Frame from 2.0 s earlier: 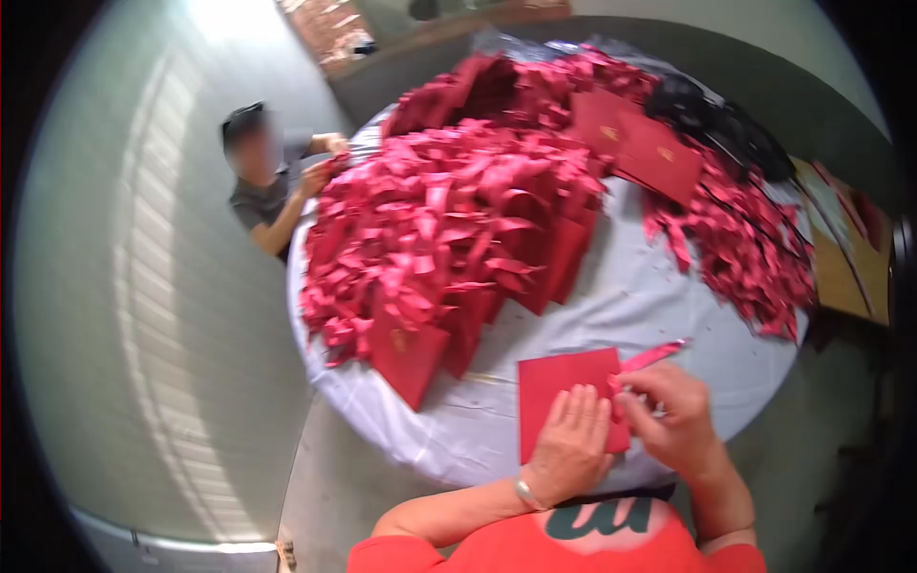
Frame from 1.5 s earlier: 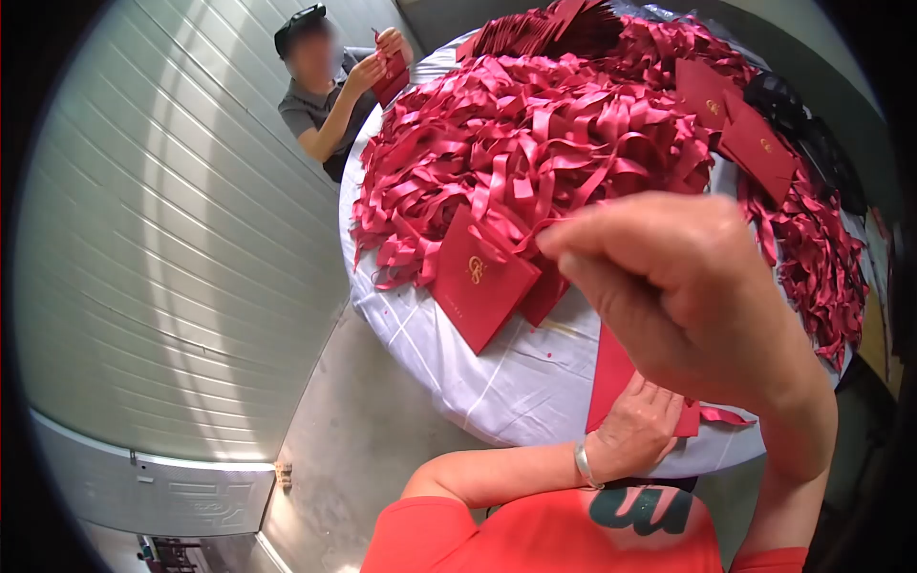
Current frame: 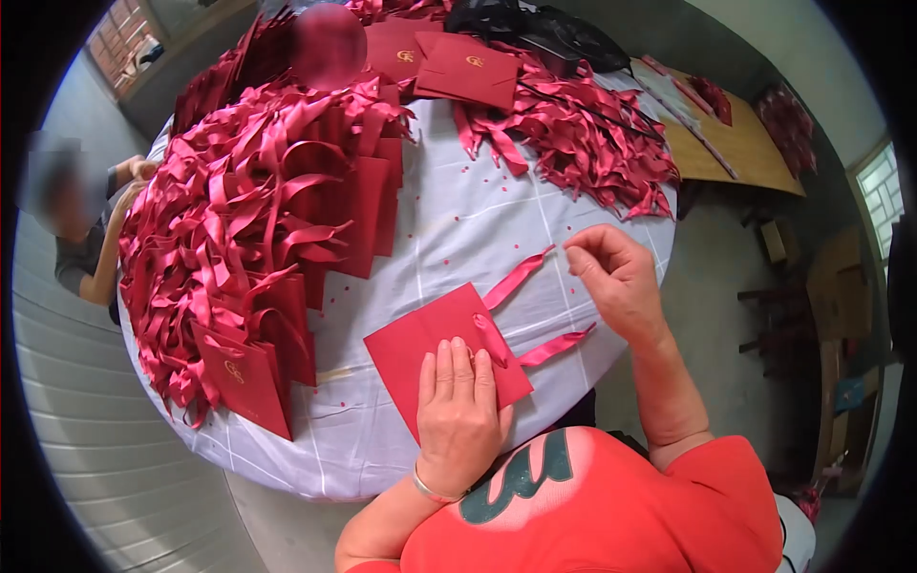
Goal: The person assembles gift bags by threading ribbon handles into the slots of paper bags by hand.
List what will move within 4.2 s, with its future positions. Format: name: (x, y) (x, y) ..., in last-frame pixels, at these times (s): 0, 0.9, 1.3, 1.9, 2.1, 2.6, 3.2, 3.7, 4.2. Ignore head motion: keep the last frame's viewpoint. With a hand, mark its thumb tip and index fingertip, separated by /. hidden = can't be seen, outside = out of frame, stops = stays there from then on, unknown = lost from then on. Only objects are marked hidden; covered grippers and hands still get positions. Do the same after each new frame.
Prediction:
left hand: (501, 401)/(482, 350) (503, 403)/(481, 351) (506, 403)/(479, 350) (497, 401)/(480, 348) (490, 397)/(481, 346) (487, 401)/(479, 355) (482, 409)/(479, 351) stops
right hand: (569, 254)/(567, 250) (475, 324)/(490, 319) (476, 328)/(489, 324) (539, 357)/(538, 343) (548, 358)/(543, 344) (605, 259)/(598, 238) (565, 291)/(557, 282) (579, 323)/(575, 317) (578, 308)/(572, 292)

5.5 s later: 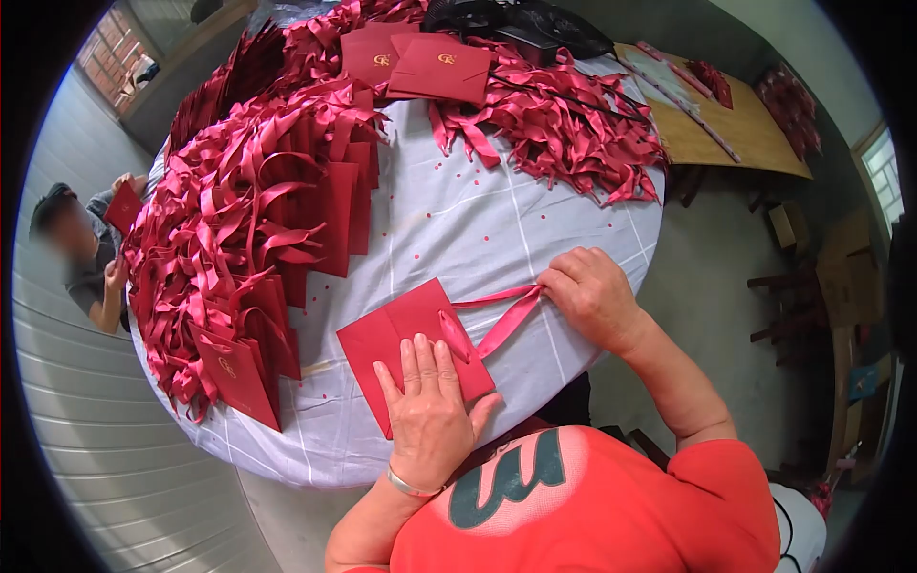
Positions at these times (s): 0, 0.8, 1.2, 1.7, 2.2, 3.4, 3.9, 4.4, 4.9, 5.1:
red paper gift bag with gold logo: (415, 358) (424, 357) (429, 360) (437, 406) (457, 377) (432, 375) (432, 389) (448, 372) (445, 369) (442, 367)
pink satin ribbon handle: (457, 337) (463, 334) (465, 346) (332, 321) (402, 266) stops
pink satin ribbon handle: hidden hidden hidden hidden hidden (513, 292) (513, 317) (513, 342) (516, 285) (510, 279)
left hand: (492, 397)/(436, 343) (471, 356)/(433, 279) (480, 423)/(417, 304) (414, 391)/(410, 353) (440, 355)/(419, 311) (390, 293)/(383, 267) (427, 332)/(376, 266) (438, 335)/(441, 300) (433, 335)/(440, 297) (428, 331)/(439, 297)
right hand: (551, 291)/(552, 282) (554, 293)/(556, 282) (538, 326)/(528, 324) (333, 267)/(362, 276) (493, 309)/(491, 276) (477, 365)/(458, 359) (414, 330)/(403, 309) (480, 334)/(480, 318) (473, 353)/(467, 340) (470, 343)/(463, 330)

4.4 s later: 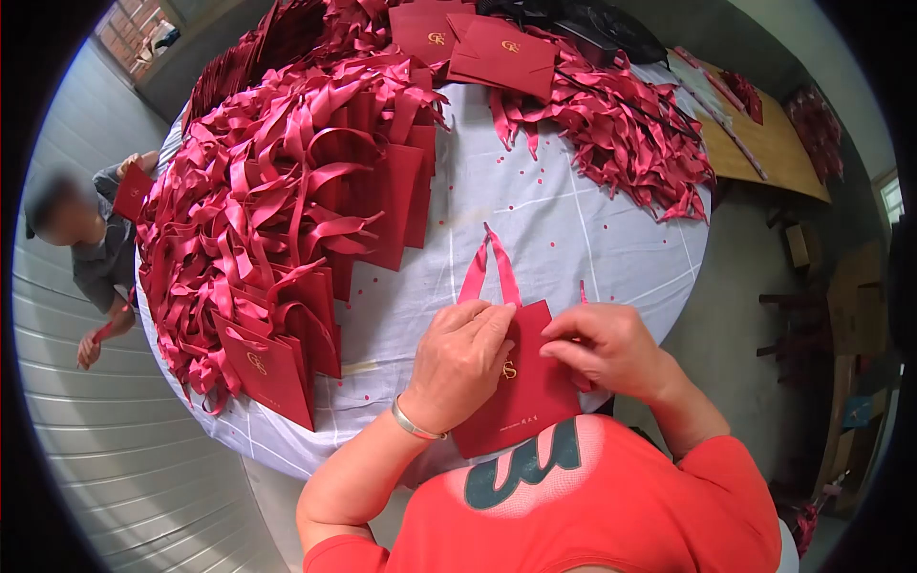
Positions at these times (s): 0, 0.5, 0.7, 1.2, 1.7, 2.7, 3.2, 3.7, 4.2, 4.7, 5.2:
pink satin ribbon handle: (585, 358) (588, 299) (584, 294) (582, 295) (585, 302) (581, 344) (590, 354) (565, 344) (558, 343) (541, 374) (548, 366)
left hand: (505, 343)/(516, 310) (498, 343)/(507, 303) (496, 340)/(507, 304) (500, 335)/(510, 319) (501, 332)/(514, 321) (517, 345)/(510, 334) (517, 339)/(507, 328) (516, 335)/(505, 322) (514, 336)/(507, 319) unknown
right hand: (551, 347)/(554, 332) (538, 364)/(537, 353) (537, 354)/(536, 342) (535, 340)/(533, 331) (519, 344)/(522, 336) (510, 329)/(498, 315) (491, 280)/(492, 265) (478, 223)/(483, 213) (580, 360)/(596, 346) (562, 417)/(582, 409) (579, 421)/(577, 409)

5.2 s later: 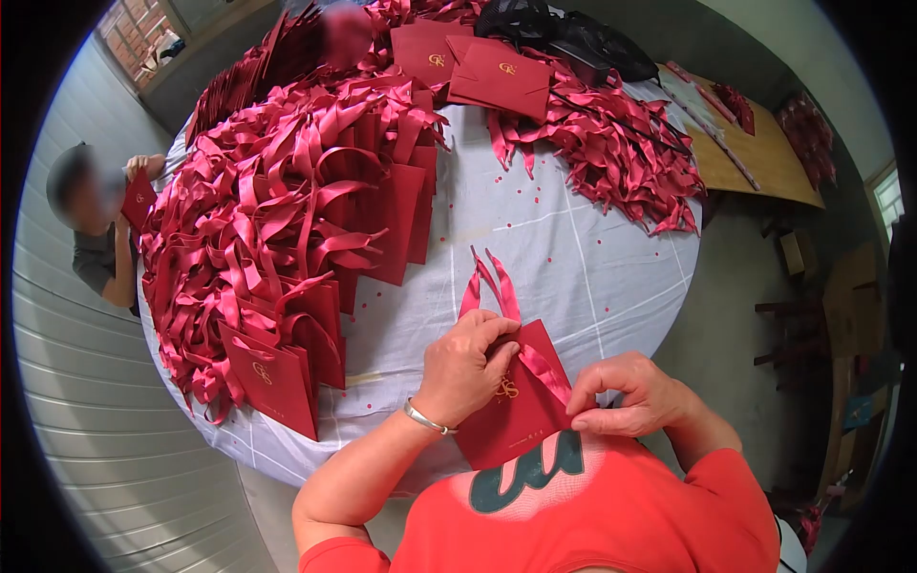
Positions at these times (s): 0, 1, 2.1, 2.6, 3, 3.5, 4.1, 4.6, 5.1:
pink satin ribbon handle: (546, 372) (546, 367) (534, 365) (559, 351) (550, 348) (514, 294) (517, 294) (515, 295) (498, 274)
left hand: (513, 344)/(514, 325) (477, 343)/(492, 308) (476, 356)/(481, 333) (467, 372)/(488, 344) (471, 360)/(487, 354) (480, 364)/(490, 365) (478, 360)/(486, 369) (478, 362)/(486, 369) (471, 366)/(495, 365)
right hand: (576, 424)/(575, 413) (590, 367)/(580, 359) (520, 337)/(510, 327) (547, 323)/(540, 317) (543, 324)/(525, 304) (511, 355)/(508, 346) (511, 374)/(504, 367) (505, 373)/(502, 368) (483, 366)/(489, 346)

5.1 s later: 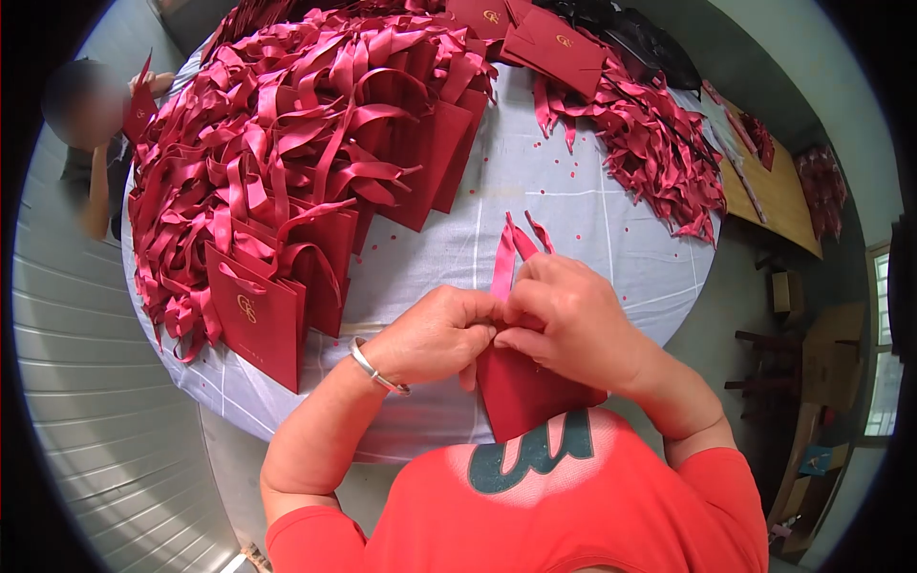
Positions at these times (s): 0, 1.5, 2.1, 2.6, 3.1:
red paper gift bag with gold logo: (533, 375) (565, 365) (567, 370) (559, 364) (556, 361)
pink satin ribbon handle: (542, 236) (546, 374) (536, 346) (535, 324) (543, 314)
left hand: (493, 331)/(517, 334) (494, 358)/(516, 349) (508, 362)/(511, 347) (509, 354)/(505, 327) (506, 318)/(475, 296)
right hand: (509, 333)/(520, 312) (507, 326)/(493, 297) (503, 255)/(503, 243) (508, 214)/(510, 206) (607, 269)/(607, 274)

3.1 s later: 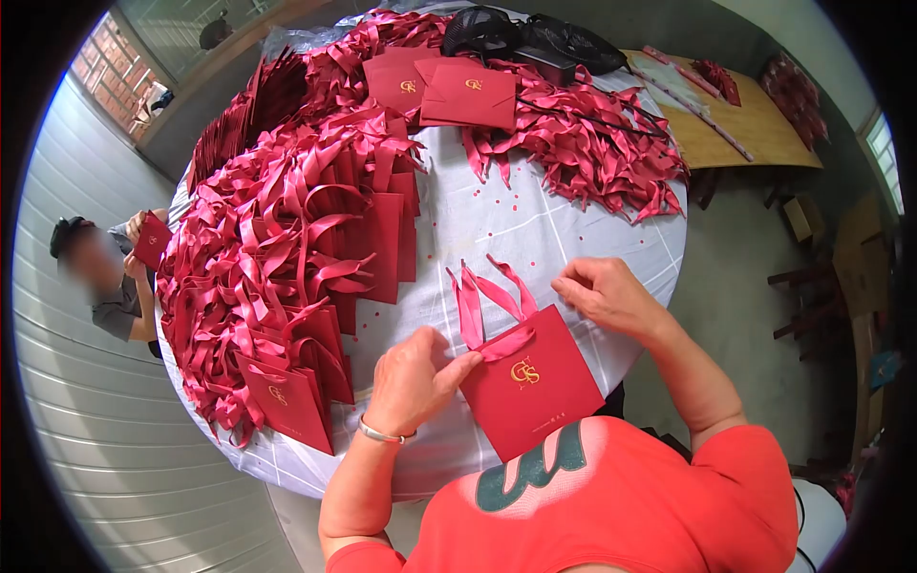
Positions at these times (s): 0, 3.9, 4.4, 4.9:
red paper gift bag with gold logo: (529, 381) hidden hidden (531, 340)

